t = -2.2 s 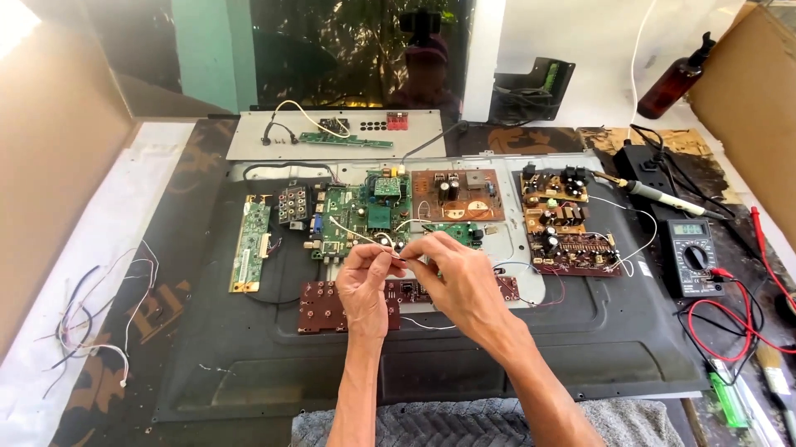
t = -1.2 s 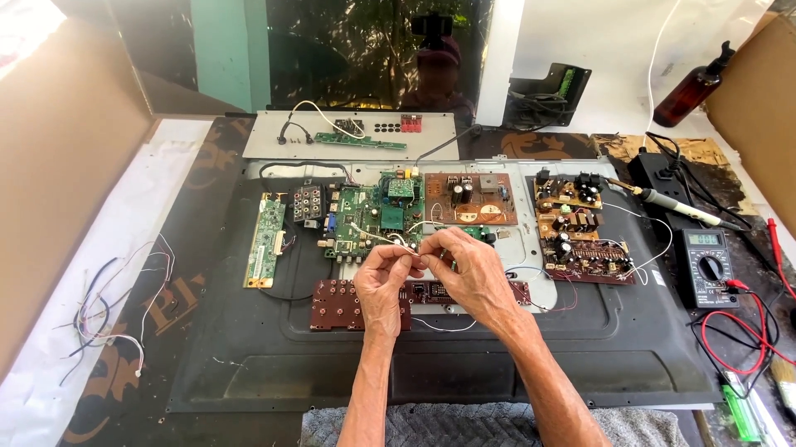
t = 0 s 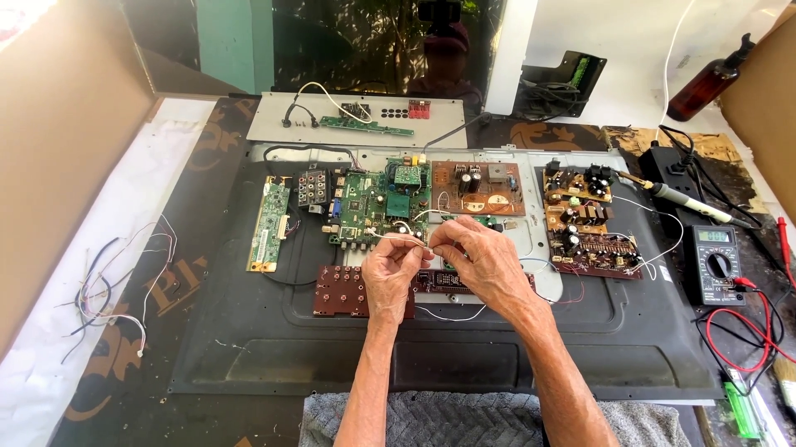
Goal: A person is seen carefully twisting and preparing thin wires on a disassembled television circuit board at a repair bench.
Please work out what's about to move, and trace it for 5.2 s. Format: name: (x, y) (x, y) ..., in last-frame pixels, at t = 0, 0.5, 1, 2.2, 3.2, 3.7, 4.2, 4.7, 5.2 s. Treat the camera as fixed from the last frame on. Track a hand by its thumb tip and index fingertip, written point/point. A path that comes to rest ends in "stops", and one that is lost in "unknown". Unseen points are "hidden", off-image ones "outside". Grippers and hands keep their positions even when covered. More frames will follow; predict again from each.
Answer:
short white cable with plug: (402, 237) (403, 242) (404, 237) (412, 236) (420, 233) (426, 237) stops
left hand: (426, 245)/(422, 244) (426, 249)/(425, 246) (423, 245)/(420, 243) (427, 252)/(424, 251) (428, 255)/(429, 254) stops
right hand: (434, 246)/(435, 248) (436, 247)/(440, 249) (432, 247)/(429, 248) (431, 252)/(427, 251) (436, 253)/(438, 254) (431, 258)/(433, 260) (431, 260)/(430, 260) stops

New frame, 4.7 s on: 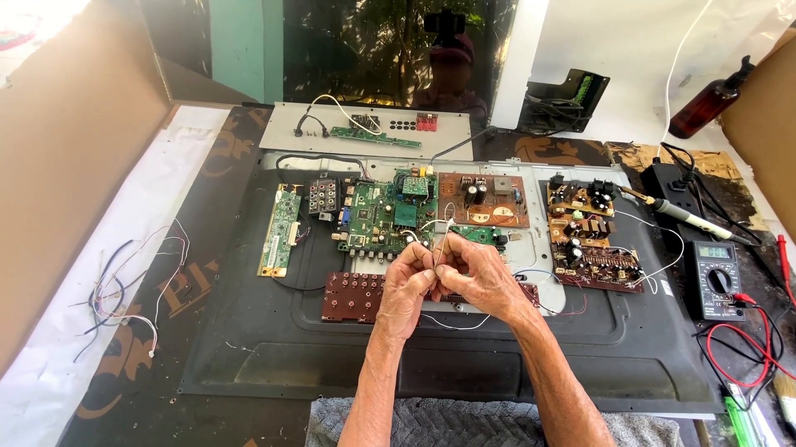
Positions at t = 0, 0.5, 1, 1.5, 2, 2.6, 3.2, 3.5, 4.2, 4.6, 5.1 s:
short white cable with plug: (435, 252) (437, 253) (421, 243) (418, 252) (456, 232) (466, 229) (438, 228) (447, 228) (449, 227) (442, 227) (384, 227)
left hand: (437, 272)/(432, 269) (437, 271)/(432, 268) (417, 254)/(412, 255) (411, 250)/(411, 250) (437, 258)/(438, 248) (443, 262)/(442, 257) (430, 256)/(429, 253) (436, 259)/(433, 255) (443, 262)/(438, 257) (435, 257)/(431, 254) (407, 249)/(406, 246)
right hand: (439, 271)/(438, 271) (433, 273)/(433, 272) (427, 274)/(425, 269) (419, 266)/(421, 253) (441, 247)/(442, 251) (451, 238)/(446, 237) (439, 251)/(439, 246) (439, 252)/(439, 248) (443, 254)/(442, 252) (444, 251)/(442, 251) (458, 243)/(456, 243)

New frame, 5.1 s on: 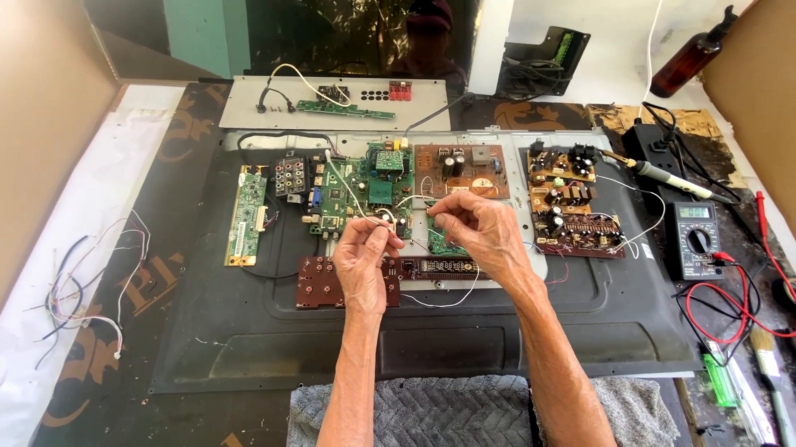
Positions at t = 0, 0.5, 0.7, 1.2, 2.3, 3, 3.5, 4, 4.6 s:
short white cable with plug: (358, 204) (356, 208) (354, 207) (369, 212) (366, 201) (362, 204) (371, 210) (379, 209) (379, 210)
left hand: (384, 226)/(383, 223) (381, 228)/(379, 224) (379, 227)/(377, 224) (392, 230)/(391, 227) (393, 228)/(391, 223) (387, 231)/(385, 225) (392, 232)/(392, 230) (401, 230)/(399, 226) (401, 228)/(402, 225)
right hand: (436, 217)/(435, 216) (452, 210)/(454, 204) (459, 206)/(461, 201) (411, 235)/(410, 226) (460, 329)/(434, 331) unknown

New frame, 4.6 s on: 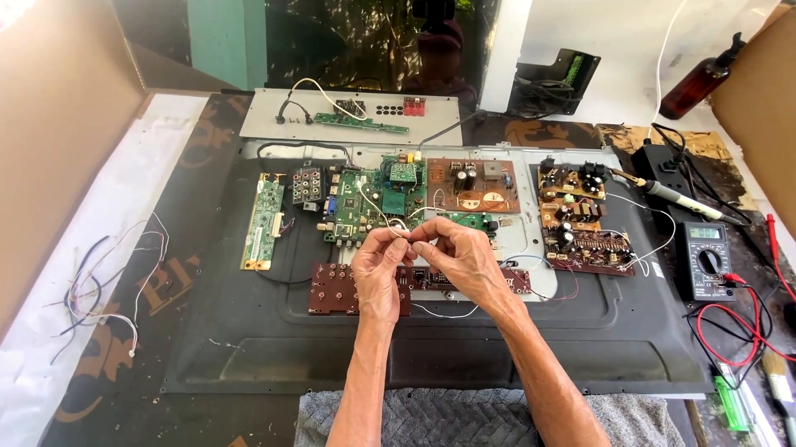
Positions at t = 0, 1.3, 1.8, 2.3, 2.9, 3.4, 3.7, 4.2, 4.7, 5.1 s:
short white cable with plug: (384, 219) (386, 214) (381, 218) (383, 219) (363, 220) (354, 220) (354, 218) (360, 215) (366, 217) (367, 216)
left hand: (405, 237)/(406, 234) (411, 240)/(407, 238) (405, 238)/(404, 236) (412, 238)/(410, 234) (404, 235)/(403, 230) (388, 235)/(391, 231) stops
right hand: (417, 246)/(415, 244) (418, 245)/(417, 245) (420, 247)/(420, 248) (425, 245)/(423, 246) (446, 228)/(444, 228) (494, 230)/(493, 228) (518, 241)/(516, 239) (506, 237)/(505, 236) (468, 239)/(468, 234) (474, 226)/(473, 225)

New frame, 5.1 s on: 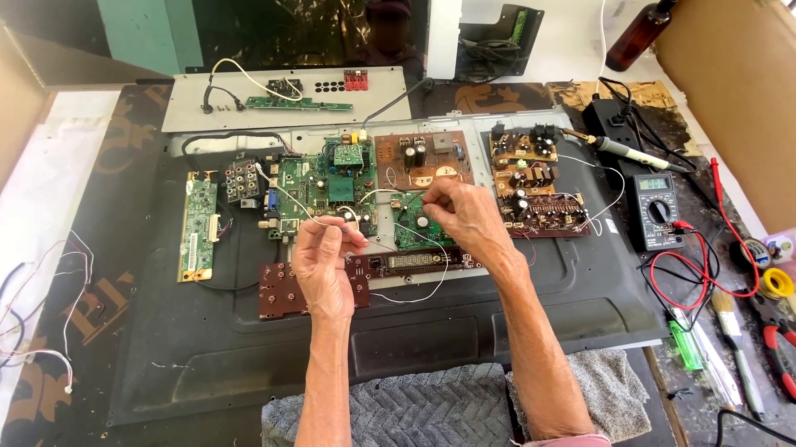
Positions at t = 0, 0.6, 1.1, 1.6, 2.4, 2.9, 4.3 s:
short white cable with plug: (306, 210) (307, 211) (310, 214) (304, 213) (308, 212) (293, 221) (314, 217)
long thin white lead wire: (446, 268) (446, 268) (446, 268) (446, 268) (446, 268) (446, 268) (422, 269)
left hand: (334, 227)/(338, 223) (336, 227)/(341, 224) (337, 228)/(342, 224) (336, 229)/(341, 225) (346, 228)/(347, 221) (338, 230)/(338, 224) (352, 232)/(354, 228)
right hand: (425, 205)/(424, 204) (441, 195)/(439, 187) (433, 203)/(431, 194) (430, 208)/(429, 203) (415, 210)/(416, 208) (427, 208)/(428, 205) (395, 233)/(398, 233)

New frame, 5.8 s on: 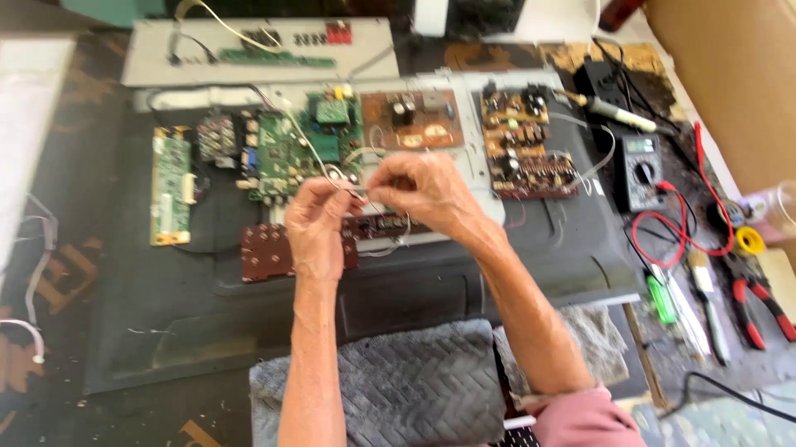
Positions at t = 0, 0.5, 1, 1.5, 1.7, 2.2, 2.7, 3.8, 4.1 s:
short white cable with plug: (321, 166) (314, 153) (302, 162) (300, 162) (305, 160) (299, 158) (292, 165) (294, 165) (299, 167)
left hand: (347, 189)/(346, 184) (346, 179)/(343, 174) (337, 186)/(336, 180) (333, 185)/(332, 180) (336, 182)/(337, 177) (333, 181)/(331, 176) stops
right hand: (369, 194)/(369, 191) (363, 185)/(364, 183) (360, 179)/(358, 179) (353, 189)/(353, 183) (353, 189)/(355, 184) (349, 182)/(353, 184) (354, 189)/(360, 183) (361, 176)/(362, 173) (359, 184)/(362, 177)

